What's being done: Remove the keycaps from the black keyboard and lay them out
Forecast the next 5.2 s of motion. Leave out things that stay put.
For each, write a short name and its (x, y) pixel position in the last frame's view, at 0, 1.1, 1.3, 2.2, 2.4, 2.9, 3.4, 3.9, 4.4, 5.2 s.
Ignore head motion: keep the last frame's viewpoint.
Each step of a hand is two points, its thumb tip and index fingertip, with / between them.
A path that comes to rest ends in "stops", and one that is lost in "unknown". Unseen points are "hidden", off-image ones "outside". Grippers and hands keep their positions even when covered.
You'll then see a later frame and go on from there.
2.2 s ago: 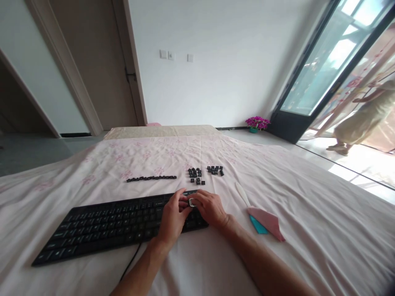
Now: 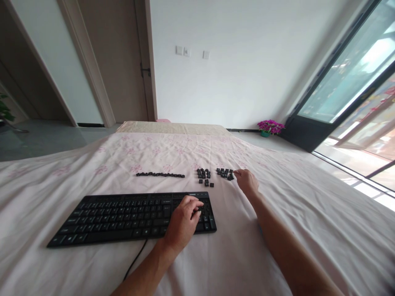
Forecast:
wire keycap puller: hidden hidden hidden (226, 175) (234, 175) (228, 181) (199, 213) (205, 211) (210, 210) (190, 199)
small black keycap: hidden hidden hidden hidden hidden hidden hidden hidden (183, 230) (177, 205)
left hand: (196, 213)/(205, 206) (196, 213)/(205, 207) (197, 213)/(205, 208) (197, 213)/(205, 208) (197, 213)/(205, 208) (194, 209)/(199, 200) (190, 229)/(191, 215) (192, 226)/(190, 220) (196, 224)/(194, 217) (188, 203)/(187, 192)
right hand: (235, 172)/(234, 173) (232, 179)/(231, 176) (232, 178)/(231, 176) (226, 176)/(223, 175) (233, 174)/(231, 175) (227, 170)/(220, 176) (195, 207)/(192, 207) (193, 212)/(189, 223) (209, 203)/(201, 218) (188, 202)/(184, 204)

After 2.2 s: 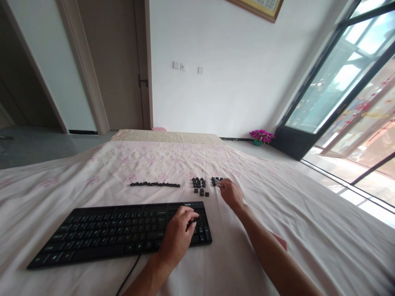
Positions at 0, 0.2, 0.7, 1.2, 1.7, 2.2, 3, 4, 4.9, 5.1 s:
wire keycap puller: (220, 184) (227, 183) (222, 190) (194, 223) (199, 221) (205, 220) (185, 209) (221, 190) (218, 204) (218, 209)
small black keycap: hidden hidden hidden hidden hidden (182, 237) (174, 215) (213, 190) stops
left hand: (192, 224)/(200, 218) (192, 223)/(200, 218) (189, 220)/(194, 210) (184, 241)/(186, 226) (187, 237)/(185, 231) (191, 235)/(189, 228) (183, 213)/(182, 202) (182, 222)/(190, 218) (182, 223)/(190, 220) (186, 228)/(192, 222)
right hand: (220, 184)/(217, 184) (227, 182)/(225, 183) (221, 179)/(215, 185) (190, 217)/(187, 218) (188, 223)/(184, 235) (204, 212)/(196, 229) (183, 213)/(179, 214) (218, 190)/(216, 188) unknown

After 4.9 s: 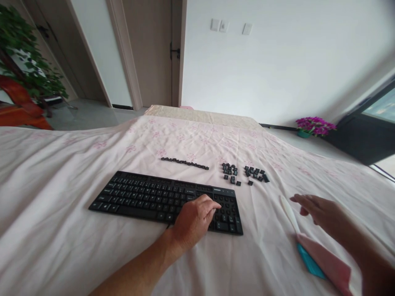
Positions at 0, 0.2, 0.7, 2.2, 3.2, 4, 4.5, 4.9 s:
wire keycap puller: (260, 201) (261, 207) (230, 218) (249, 220) (254, 230) (263, 255) (270, 276) (230, 212)
left hand: (212, 209)/(221, 208) (216, 216)/(223, 211) (221, 224)/(224, 214) (229, 216)/(223, 220) (224, 214)/(223, 212) (221, 214)/(224, 210) (220, 212)/(224, 204) (220, 210)/(222, 199)

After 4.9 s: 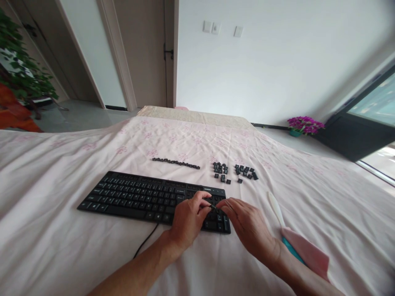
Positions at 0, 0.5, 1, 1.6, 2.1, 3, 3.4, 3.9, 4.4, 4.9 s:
wire keycap puller: (217, 209) (216, 198) (253, 176) (246, 191) (234, 215) hidden hidden (236, 207) (219, 200) (241, 196)
small black keycap: (212, 206) (211, 198) (248, 179) (246, 182) stops
small black keycap: hidden hidden hidden hidden hidden hidden hidden (214, 204) (214, 204) (253, 183)
left hand: (209, 207)/(211, 197) (207, 208)/(210, 196) (210, 216)/(214, 211) (207, 215)/(214, 213) (209, 216)/(215, 214) (224, 214)/(216, 218) (224, 214)/(215, 217) (216, 209)/(214, 202) (212, 212)/(211, 190) (219, 241)/(222, 220)
right hand: (224, 206)/(219, 210) (215, 205)/(216, 207) (251, 178)/(249, 178) (252, 177)/(251, 180) (234, 203)/(228, 214) (225, 207)/(225, 224) (223, 209)/(224, 225) (228, 199)/(220, 207) (219, 198)/(221, 204) (256, 181)/(254, 181)

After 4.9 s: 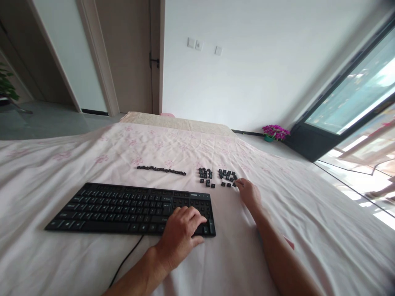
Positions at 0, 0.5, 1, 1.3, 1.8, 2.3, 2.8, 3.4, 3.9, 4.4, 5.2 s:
wire keycap puller: (223, 198) (243, 192) (215, 217) (218, 214) (222, 208) (223, 209) (223, 210) (220, 203) (228, 212) (229, 208) (224, 219)
long black keycap: (212, 229) (212, 229) hidden hidden hidden hidden hidden hidden hidden (218, 222) (217, 222)
left hand: (204, 244)/(207, 223) (198, 233)/(201, 213) (206, 227)/(206, 215) (207, 227)/(205, 219) (212, 222)/(208, 221) (212, 217)/(206, 221) (216, 225)/(207, 223) (212, 224)/(206, 222) (215, 224)/(213, 226) (206, 218)/(215, 210) (202, 208)/(210, 211)
right hand: (237, 183)/(235, 184) (242, 181)/(232, 186) (214, 211)/(208, 216) (208, 218)/(205, 225) (214, 208)/(210, 223) (212, 216)/(211, 230) (214, 212)/(212, 228) (212, 208)/(211, 226) (219, 209)/(216, 228) (225, 201)/(215, 202) (220, 228)/(215, 222)

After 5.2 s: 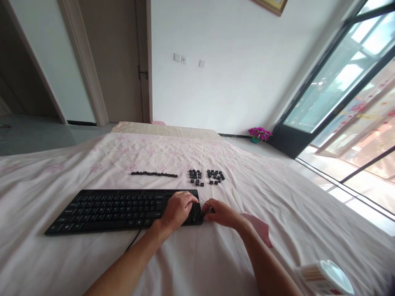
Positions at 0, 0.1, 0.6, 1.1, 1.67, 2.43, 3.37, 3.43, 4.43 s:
wire keycap puller: (210, 210) (211, 212) hidden hidden hidden hidden hidden hidden (198, 207)
long black keycap: (205, 214) (205, 214) (226, 182) (224, 182) (228, 184) (226, 185) (226, 184) (226, 184) (221, 185)
left hand: (191, 202)/(198, 204) (190, 203)/(196, 205) (173, 202)/(178, 202) (173, 203)/(178, 203) (171, 206)/(177, 207) (170, 206)/(176, 207) (170, 209)/(177, 207) (170, 210)/(177, 208) (182, 225)/(183, 215)
right hand: (208, 218)/(204, 214) (209, 219)/(205, 213) (229, 181)/(225, 180) (228, 178)/(226, 175) (229, 183)/(229, 183) (230, 186)/(230, 185) (229, 184)/(231, 186) (229, 184)/(231, 186) (193, 199)/(190, 199)

